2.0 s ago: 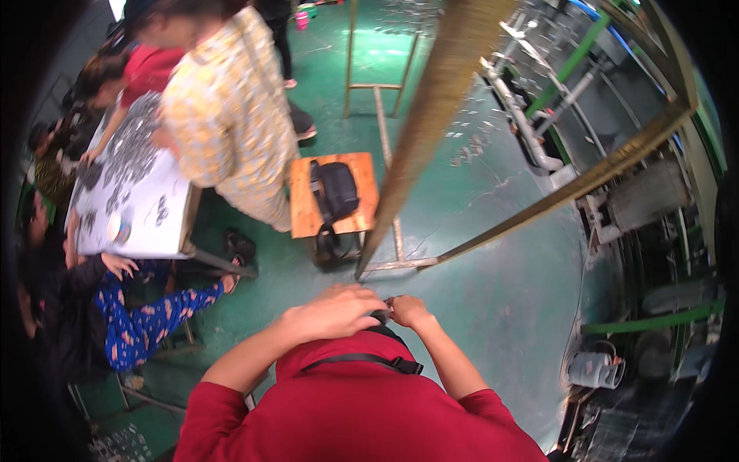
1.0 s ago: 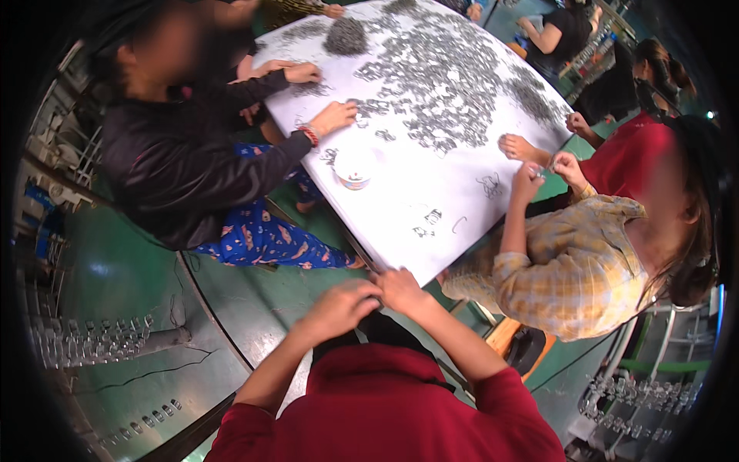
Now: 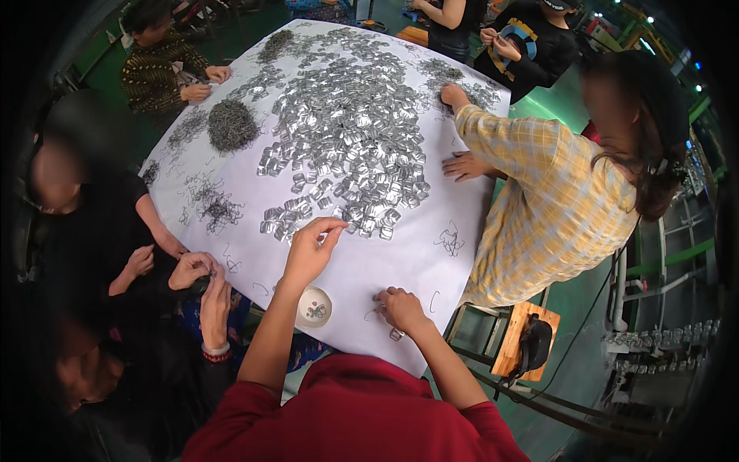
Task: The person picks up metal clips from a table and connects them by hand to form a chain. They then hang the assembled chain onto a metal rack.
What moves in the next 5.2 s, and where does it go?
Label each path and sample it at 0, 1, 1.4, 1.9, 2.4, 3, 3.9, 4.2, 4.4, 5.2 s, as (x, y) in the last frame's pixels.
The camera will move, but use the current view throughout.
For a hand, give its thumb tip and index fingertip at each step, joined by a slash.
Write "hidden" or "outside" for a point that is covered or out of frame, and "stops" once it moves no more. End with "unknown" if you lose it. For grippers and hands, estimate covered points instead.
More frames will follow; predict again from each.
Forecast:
left hand: (339, 229)/(345, 224) (420, 230)/(433, 214) (393, 192)/(405, 177) (393, 193)/(392, 187) (388, 215)/(392, 205) (388, 293)/(389, 289) (416, 316)/(419, 297) (401, 341)/(412, 328) (408, 333)/(413, 321) (398, 255)/(403, 242)
right hand: (383, 306)/(380, 300) (425, 292)/(433, 271) (438, 282)/(443, 269) (439, 282)/(439, 278) (389, 303)/(388, 300) (428, 295)/(433, 295) (443, 302)/(441, 304) (439, 309)/(438, 309) (436, 315)/(436, 315) (419, 325)/(418, 321)

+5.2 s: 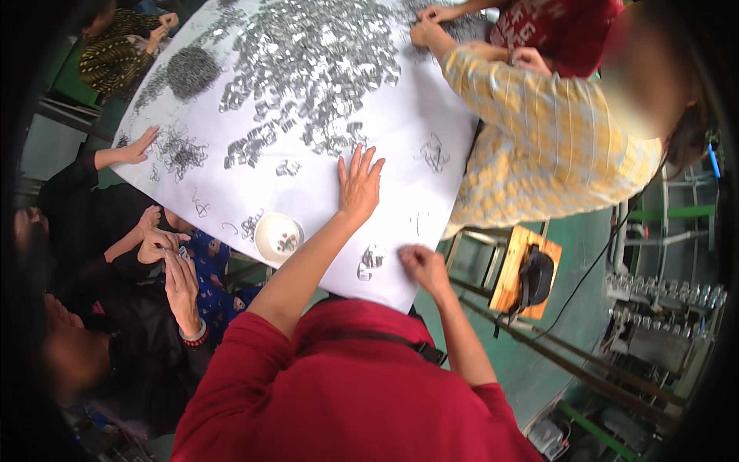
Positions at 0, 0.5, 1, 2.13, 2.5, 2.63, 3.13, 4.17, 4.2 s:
left hand: (375, 176)/(380, 161) (322, 130)/(327, 114) (320, 92)/(323, 82) (293, 251)/(304, 241) (248, 217)/(253, 203) (244, 210)/(248, 196) (275, 167)/(278, 161) (315, 182)/(320, 178) (316, 182)/(320, 178)
right hand: (405, 255)/(403, 250) (392, 267)/(392, 263) (399, 260)/(400, 253) (358, 219)/(355, 214) (338, 185)/(336, 183) (355, 183)/(353, 183) (339, 197)/(343, 190) (347, 157)/(346, 151) (345, 160)/(343, 154)

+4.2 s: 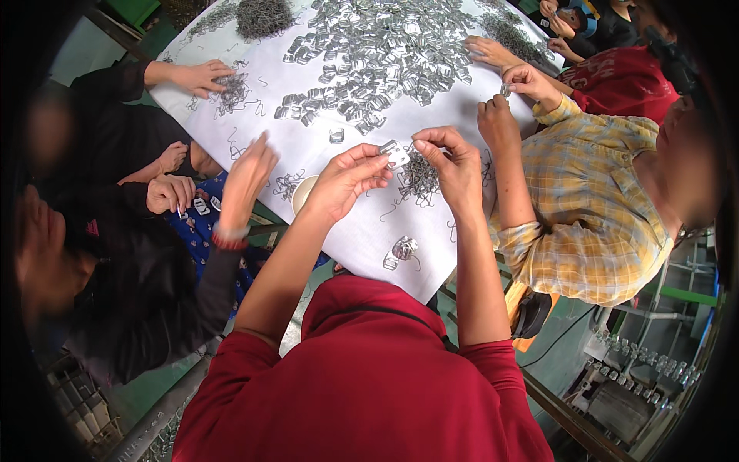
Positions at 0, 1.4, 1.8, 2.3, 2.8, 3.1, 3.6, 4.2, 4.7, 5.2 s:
silver metal clip: (394, 154) (382, 156) (393, 181) (376, 182) (360, 155) (350, 138) (363, 160) (380, 186) hidden hidden
silver metal clip: (336, 135) (336, 135) (338, 128) (381, 155) (360, 119) (349, 121) (353, 140) (383, 170) (399, 194) (395, 192)
thin wire hook: (410, 146) (368, 155) (375, 162) (382, 171) hidden hidden hidden hidden hidden hidden
left hand: (381, 156)/(384, 154) (344, 108)/(347, 106) (340, 139)/(338, 127) (376, 148)/(381, 149) (350, 124)/(353, 118) (338, 127)/(340, 123) (343, 144)/(347, 137) (369, 172)/(380, 161) (386, 192)/(391, 182) (383, 192)/(385, 182)
right hand: (417, 144)/(416, 139) (382, 164)/(388, 157) (396, 183)/(400, 178) (378, 188)/(378, 182) (400, 193)/(399, 184) (394, 223)/(393, 222) (401, 184)/(407, 180) (419, 185)/(418, 181) (407, 175)/(403, 170) (406, 179)/(404, 177)

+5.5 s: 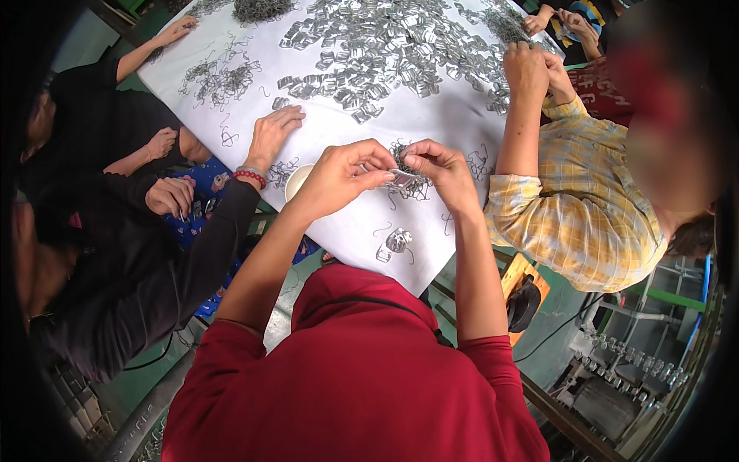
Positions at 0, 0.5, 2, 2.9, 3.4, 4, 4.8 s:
silver metal clip: hidden hidden (407, 166) (371, 173) (346, 158) hidden hidden
silver metal clip: (402, 178) (409, 174) (415, 160) (379, 159) (361, 142) hidden hidden
silver metal clip: hidden hidden (418, 105) (389, 133) (374, 122) (389, 156) (393, 135)
left hand: (388, 176)/(390, 167) (396, 176)/(399, 164) (405, 99)/(411, 95) (375, 129)/(387, 118) (358, 125)/(366, 113) (368, 151)/(383, 140) (391, 148)/(396, 135)
right hand: (406, 158)/(403, 155) (415, 167)/(411, 163) (425, 147)/(433, 132) (387, 152)/(396, 132) (399, 202)/(403, 201) (409, 164)/(413, 161) (401, 132)/(397, 124)

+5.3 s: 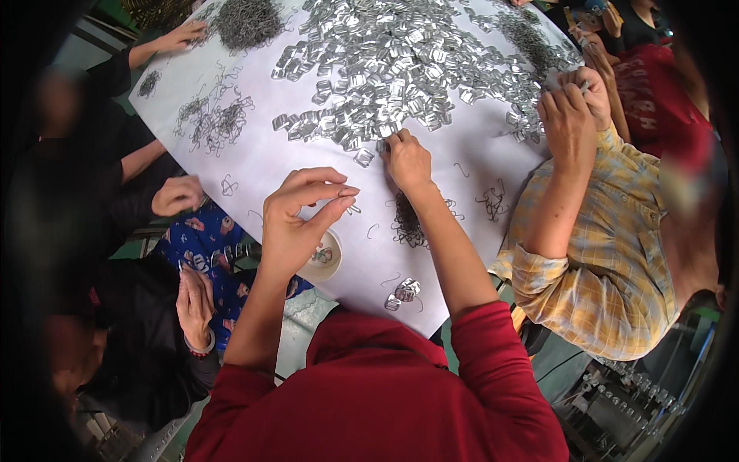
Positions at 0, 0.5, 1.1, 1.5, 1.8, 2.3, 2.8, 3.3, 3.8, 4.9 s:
silver metal clip: (349, 199) (368, 207) hidden hidden hidden hidden hidden hidden hidden hidden
silver metal clip: (383, 147) (375, 187) (405, 210) (429, 190) (416, 203) (411, 207) (429, 209) (434, 209) (422, 205) (441, 207)
silver metal clip: hidden hidden hidden hidden hidden hidden hidden hidden (397, 121) (454, 170)
thin wire hook: hidden hidden hidden hidden hidden hidden (453, 187) (447, 186) (416, 193) (448, 192)
left hand: (348, 202)/(353, 188) (358, 215)/(363, 202) (399, 224)/(394, 217) (417, 205)/(417, 187) (391, 215)/(396, 198) (390, 218)/(394, 201) (412, 222)/(414, 201) (433, 218)/(432, 188) (415, 219)/(423, 187) (445, 220)/(446, 195)
right hand: (384, 153)/(391, 143) (382, 197)/(387, 181) (418, 217)/(419, 199) (435, 198)/(436, 168) (448, 205)/(446, 200) (438, 213)/(438, 209) (456, 189)/(466, 184) (464, 187)/(476, 170) (390, 127)/(400, 117) (470, 175)/(458, 143)

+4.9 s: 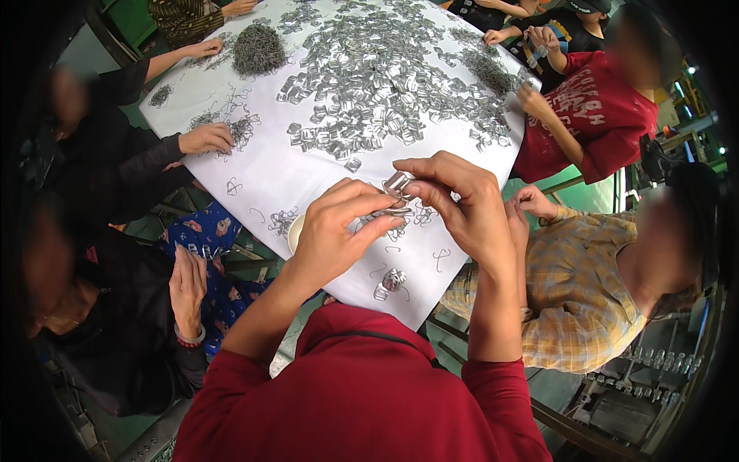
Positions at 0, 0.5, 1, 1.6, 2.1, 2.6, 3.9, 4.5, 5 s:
silver metal clip: hidden hidden hidden hidden hidden hidden (381, 233) (359, 308) hidden
silver metal clip: (393, 211) (406, 204) (403, 179) (388, 199) hidden hidden hidden hidden hidden
silver metal clip: (398, 182) (411, 184) (402, 161) (389, 179) (399, 209) (413, 230) (335, 214) (378, 264) (343, 374)
silver metal clip: hidden hidden hidden hidden hidden hidden (371, 150) (386, 237) (338, 376)
thin wire hook: hidden hidden hidden hidden (421, 180) (419, 218) hidden (382, 250) (341, 365)
left hand: (396, 222)/(396, 202) (401, 191)/(401, 173) (384, 171)/(385, 154) (368, 187)/(369, 172) (380, 213)/(379, 201) (397, 234)/(403, 220) (337, 226)/(335, 204) (375, 280)/(382, 259) (338, 354)/(326, 319)
right hand: (411, 187)/(402, 163) (418, 182)/(418, 160) (426, 200)/(426, 199) (415, 205)/(419, 202) (413, 170)/(419, 167) (418, 218)/(423, 207) (382, 150)/(382, 144) (404, 238)/(401, 218) (367, 377)/(364, 365)

